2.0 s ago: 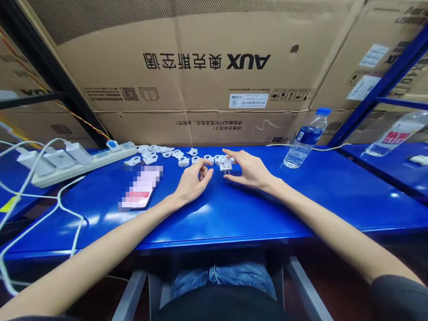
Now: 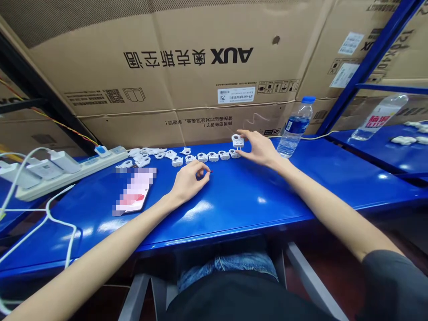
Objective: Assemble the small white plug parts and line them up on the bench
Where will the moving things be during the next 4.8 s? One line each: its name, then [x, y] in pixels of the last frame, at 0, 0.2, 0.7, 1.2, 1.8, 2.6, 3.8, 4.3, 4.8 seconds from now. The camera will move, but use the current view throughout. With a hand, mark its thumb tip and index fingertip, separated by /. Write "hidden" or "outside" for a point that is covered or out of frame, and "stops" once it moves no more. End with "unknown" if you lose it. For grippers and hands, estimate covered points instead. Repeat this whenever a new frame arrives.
small white plug part: [237, 141] [246, 144] [246, 150] stops
small white plug part: [234, 153] [234, 153] [234, 153] [234, 151] [213, 161] [227, 145] hidden hidden hidden
small white plug part: [224, 155] [224, 155] [224, 155] [224, 155] [224, 155] [224, 155] [224, 156] [217, 157] [211, 164]
left hand: [208, 172]/[210, 173] [207, 174]/[209, 174] [206, 176]/[209, 175] [206, 171]/[207, 172] [205, 167]/[206, 165] [206, 170]/[206, 172] [203, 175]/[207, 175] [202, 170]/[204, 171] [205, 169]/[205, 169]
right hand: [236, 151]/[237, 132] [246, 152]/[245, 135] [241, 158]/[239, 142] [236, 158]/[232, 143] [218, 172]/[207, 155] [229, 157]/[224, 140] [226, 162]/[225, 157] [222, 164]/[219, 158] [216, 173]/[213, 167]

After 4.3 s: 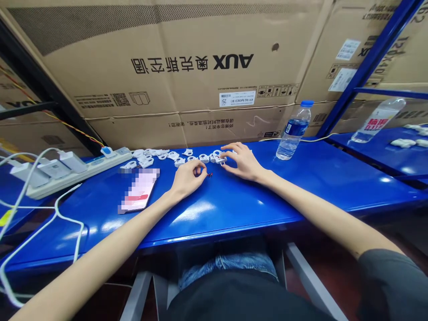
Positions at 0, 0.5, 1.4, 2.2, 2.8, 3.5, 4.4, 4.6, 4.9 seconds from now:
small white plug part: [219, 158] [212, 165] [212, 166] [228, 155] hidden hidden hidden hidden hidden
right hand: [224, 165]/[220, 159] [218, 174]/[215, 168] [217, 174]/[214, 168] [228, 160]/[228, 155] [222, 166]/[217, 157] [224, 168]/[222, 166] [220, 168]/[215, 168] [221, 165]/[216, 166] [224, 161]/[221, 160]

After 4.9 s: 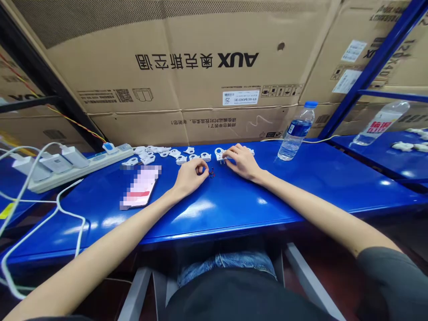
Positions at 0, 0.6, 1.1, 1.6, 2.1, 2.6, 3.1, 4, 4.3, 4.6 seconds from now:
left hand: [206, 170]/[207, 171] [205, 174]/[207, 174] [199, 171]/[202, 172] [197, 170]/[201, 171] [197, 170]/[200, 171] [199, 166]/[199, 163] [202, 162]/[201, 163] [204, 168]/[205, 170] [203, 172]/[206, 173] [202, 174]/[205, 174]
right hand: [226, 159]/[223, 158] [226, 156]/[222, 156] [217, 156]/[214, 155] [208, 162]/[205, 156] [208, 162]/[203, 154] [210, 164]/[204, 156] [213, 164]/[206, 157] [214, 160]/[209, 153] stops

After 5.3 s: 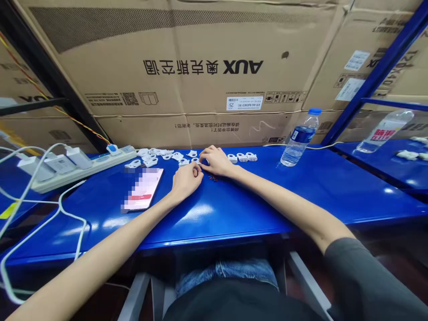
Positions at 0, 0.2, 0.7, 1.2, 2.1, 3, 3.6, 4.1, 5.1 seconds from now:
small white plug part: [197, 161] [199, 160] [209, 162] [209, 163] [212, 158] [200, 161] hidden hidden hidden
small white plug part: [183, 163] [183, 163] [183, 163] [183, 163] [183, 163] [183, 163] [193, 160] [202, 157] [213, 163]
left hand: [198, 172]/[200, 173] [197, 166]/[198, 164] [204, 168]/[204, 167] [202, 166]/[204, 168] [202, 175]/[206, 175] [207, 173]/[208, 178] [198, 163]/[197, 168] [200, 159]/[200, 165] [210, 169]/[209, 171]
right hand: [200, 164]/[201, 163] [204, 163]/[204, 162] [217, 167]/[214, 167] [216, 167]/[213, 167] [217, 161]/[217, 161] [204, 160]/[203, 159] [188, 164]/[188, 164] [208, 162]/[207, 160] [222, 168]/[217, 168]

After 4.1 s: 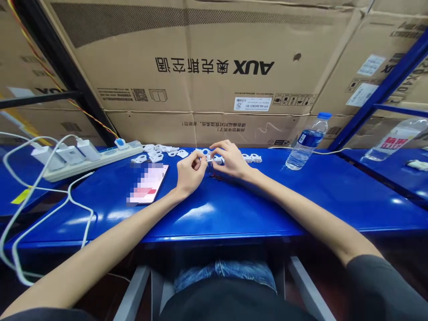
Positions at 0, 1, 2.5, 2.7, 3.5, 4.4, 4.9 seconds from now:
small white plug part: [207, 156] [218, 162] [193, 160] stops
left hand: [205, 158]/[205, 164] [215, 168]/[214, 170] [212, 171]/[211, 174] [213, 172]/[211, 174] [213, 168]/[210, 166] [219, 194]/[206, 174] [220, 194]/[206, 174]
right hand: [213, 161]/[211, 159] [227, 168]/[221, 167] [198, 163]/[197, 160] [199, 163]/[198, 159] [218, 162]/[216, 155] [221, 193]/[231, 174] [222, 192]/[232, 173]

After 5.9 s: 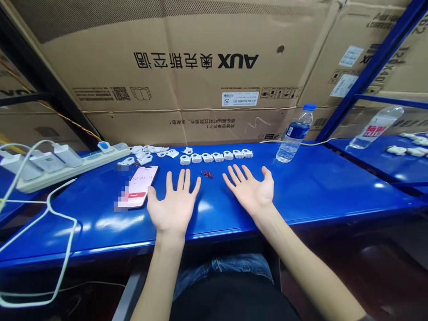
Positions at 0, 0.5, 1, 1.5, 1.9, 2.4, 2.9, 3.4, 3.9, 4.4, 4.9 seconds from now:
small white plug part: [247, 153] [247, 153] [247, 153] [247, 153] [247, 153] [247, 154] [250, 156] [228, 153] [216, 164] [216, 166] [244, 144]
left hand: [151, 182]/[167, 169] [158, 183]/[168, 179] [163, 152]/[173, 144] [209, 191]/[199, 169] [210, 195]/[202, 180] [210, 179]/[213, 178] [209, 180]/[212, 181] [209, 164]/[211, 165] [210, 165]/[212, 166] [212, 166]/[211, 165] [214, 177]/[214, 171]
right hand: [261, 165]/[246, 160] [263, 172]/[240, 161] [273, 149]/[251, 142] [218, 188]/[224, 166] [221, 187]/[226, 170] [246, 159]/[245, 150] [248, 161]/[249, 154] [228, 164]/[228, 149] [216, 175]/[213, 156] [215, 177]/[213, 158] [241, 153]/[245, 141]

